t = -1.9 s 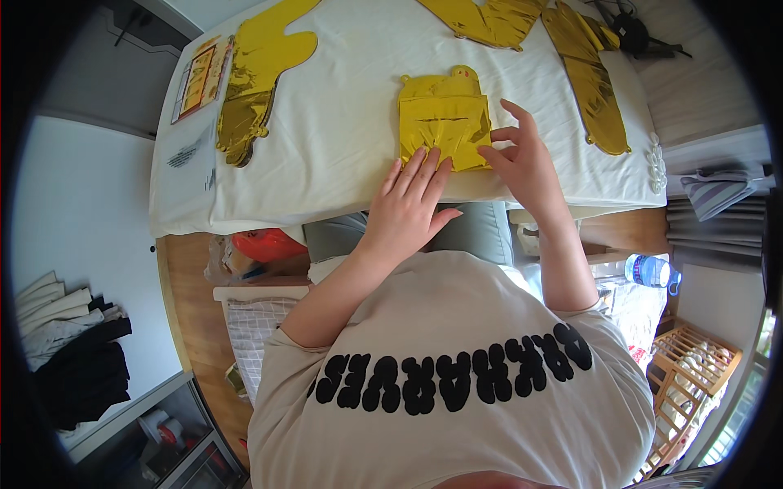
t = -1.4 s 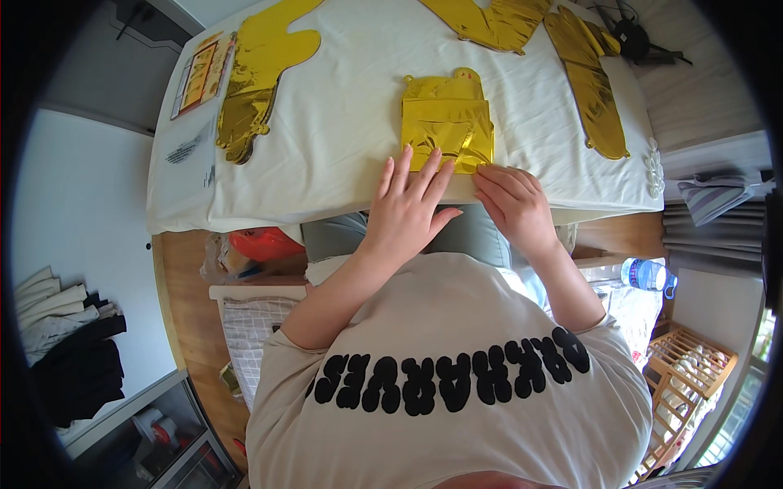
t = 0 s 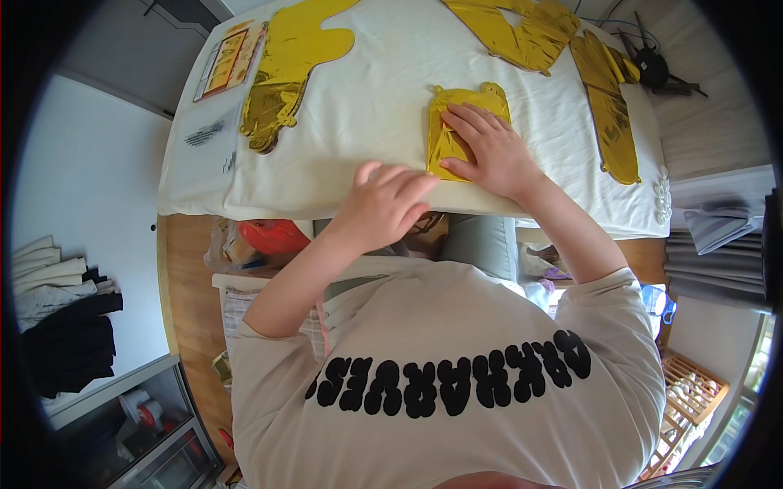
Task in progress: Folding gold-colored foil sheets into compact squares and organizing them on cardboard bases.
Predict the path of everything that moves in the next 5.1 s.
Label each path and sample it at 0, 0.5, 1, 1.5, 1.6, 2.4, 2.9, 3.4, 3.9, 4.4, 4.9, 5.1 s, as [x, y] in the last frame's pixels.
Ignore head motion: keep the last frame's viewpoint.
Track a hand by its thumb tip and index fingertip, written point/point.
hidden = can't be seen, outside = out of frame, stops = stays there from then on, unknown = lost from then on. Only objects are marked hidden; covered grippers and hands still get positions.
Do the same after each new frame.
folded gold foil balloon: [467, 134] [465, 132] [466, 132] [471, 134] [474, 134] [469, 130] [473, 130] [473, 129] [470, 130] [471, 134] [473, 186] [478, 191]
left hand: [422, 203]/[433, 179] [432, 164]/[435, 117] [426, 167]/[426, 113] [486, 160]/[485, 113] [484, 166]/[485, 116] [482, 171]/[483, 112] [482, 176]/[483, 112] [486, 182]/[482, 112] [487, 190]/[480, 110] [490, 168]/[469, 83] [441, 211]/[472, 192] [450, 212]/[478, 195]
right hand: [446, 160]/[448, 111] [439, 172]/[448, 111] [436, 179]/[447, 106] [485, 116]/[489, 73] [495, 113]/[494, 80] [510, 205]/[516, 172] [520, 209]/[514, 182] [513, 200]/[506, 176] [499, 177]/[502, 112] [501, 206]/[499, 168] [512, 232]/[507, 221] [516, 221]/[513, 210]

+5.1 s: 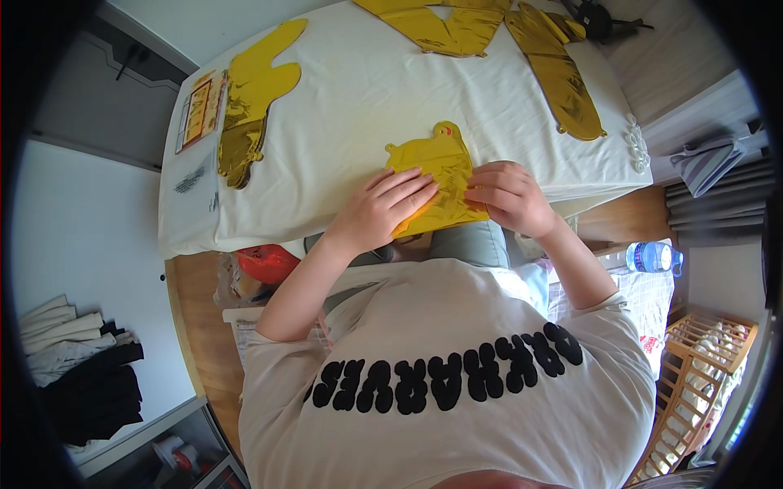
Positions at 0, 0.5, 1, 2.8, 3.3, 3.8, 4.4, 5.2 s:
folded gold foil balloon: [434, 182] [409, 144] [422, 151] [420, 155] [421, 156] stops
left hand: [413, 208]/[435, 186] [374, 115]/[353, 88] [421, 141]/[421, 99] [422, 146]/[418, 100] [422, 147]/[426, 105] [429, 153]/[426, 105] [430, 140]/[436, 103] [432, 152]/[435, 100]
right hand: [479, 203]/[470, 192] [431, 106]/[436, 64] [450, 112]/[442, 87] [447, 119]/[441, 113] [457, 126]/[446, 115] [457, 127]/[445, 119] [459, 130]/[447, 122] [449, 131]/[446, 124]

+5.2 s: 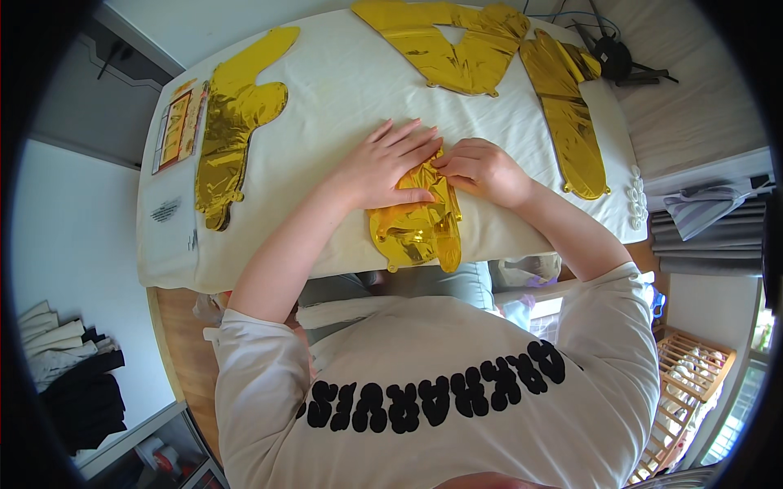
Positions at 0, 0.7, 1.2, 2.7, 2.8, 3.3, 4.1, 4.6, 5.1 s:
folded gold foil balloon: [415, 210] [416, 209] [417, 207] [416, 205] [416, 204] [418, 198] [415, 189] [420, 201] [426, 201]
right hand: [449, 179]/[447, 173] [464, 193]/[450, 180] [459, 189]/[451, 180] [463, 205]/[449, 192] [463, 205]/[449, 192] [450, 194]/[448, 182] [435, 182]/[432, 173] [440, 186]/[435, 174] [448, 177]/[448, 164]

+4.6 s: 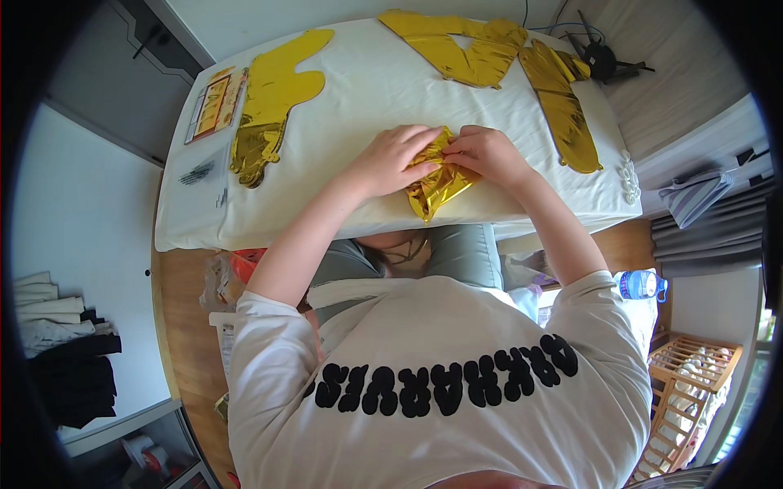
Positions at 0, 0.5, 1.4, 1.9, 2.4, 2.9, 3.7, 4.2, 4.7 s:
left hand: [435, 170]/[436, 132] [439, 182]/[446, 143] [441, 186]/[450, 151] [443, 171]/[436, 139] [433, 167]/[451, 144] [432, 171]/[455, 149] [417, 150]/[433, 119] [448, 222]/[439, 169] [447, 224]/[439, 173]
right hand: [453, 159]/[449, 151] [460, 154]/[460, 143] [462, 154]/[472, 138] [476, 200]/[462, 186] [472, 201]/[462, 191] [468, 181]/[462, 173] [451, 149]/[446, 145] [447, 152]/[442, 143] [446, 167]/[436, 153]

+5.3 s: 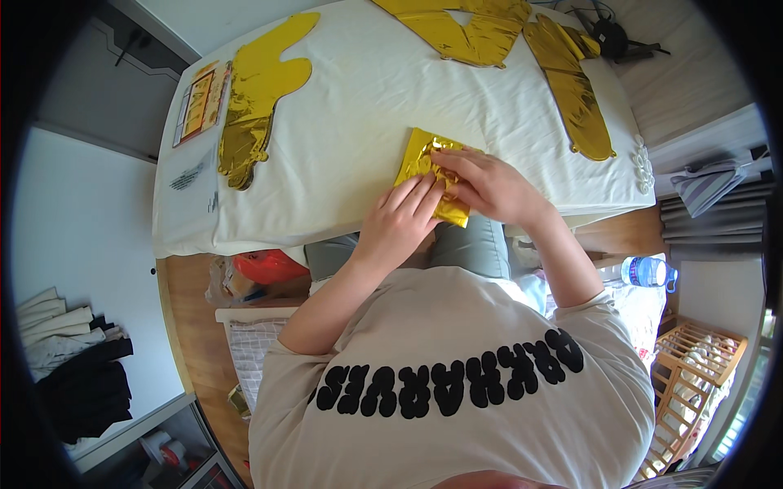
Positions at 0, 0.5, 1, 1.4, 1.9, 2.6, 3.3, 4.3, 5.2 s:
folded gold foil balloon: [436, 176] [429, 195] [439, 140] [441, 144] [438, 151] [438, 153] [442, 155] [444, 161] [443, 154]
left hand: [438, 218]/[438, 181] [412, 219]/[423, 200] [418, 158]/[414, 113] [432, 170]/[431, 119] [426, 180]/[429, 119] [414, 195]/[438, 159] [453, 171]/[441, 126] [463, 193]/[448, 136] [467, 201]/[444, 128]
right hand: [452, 188]/[441, 160] [452, 219]/[434, 192] [451, 143]/[453, 125] [450, 149]/[467, 110] [452, 183]/[443, 119] [466, 195]/[442, 123] [467, 201]/[445, 128] [484, 207]/[475, 116] [488, 181]/[479, 112]

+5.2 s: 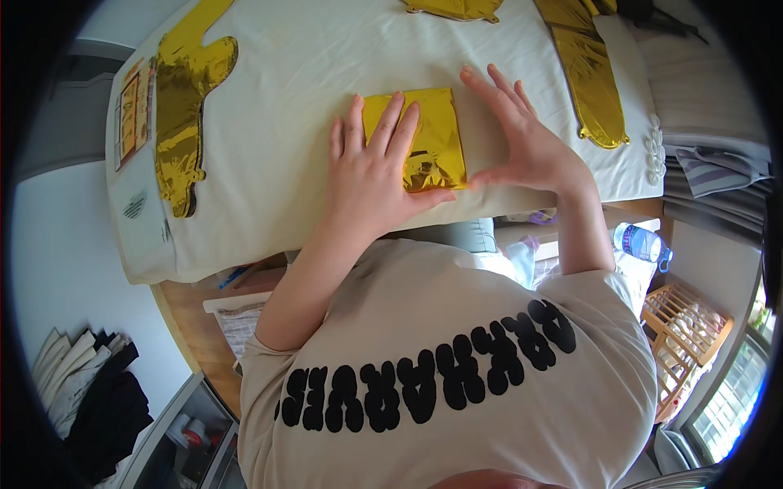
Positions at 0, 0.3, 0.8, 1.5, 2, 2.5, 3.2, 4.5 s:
left hand: [445, 195]/[413, 108] [443, 192]/[409, 105] [447, 170]/[405, 92] [433, 140]/[406, 85] [441, 161]/[421, 108] [446, 182]/[428, 123] [449, 188]/[437, 123] [446, 185]/[434, 120]
right hand: [471, 173]/[461, 86] [448, 166]/[435, 151] [441, 161]/[435, 148] [453, 170]/[436, 140] [454, 151]/[452, 153] [425, 98]/[420, 96] [392, 101]/[403, 106] [377, 108]/[388, 113]

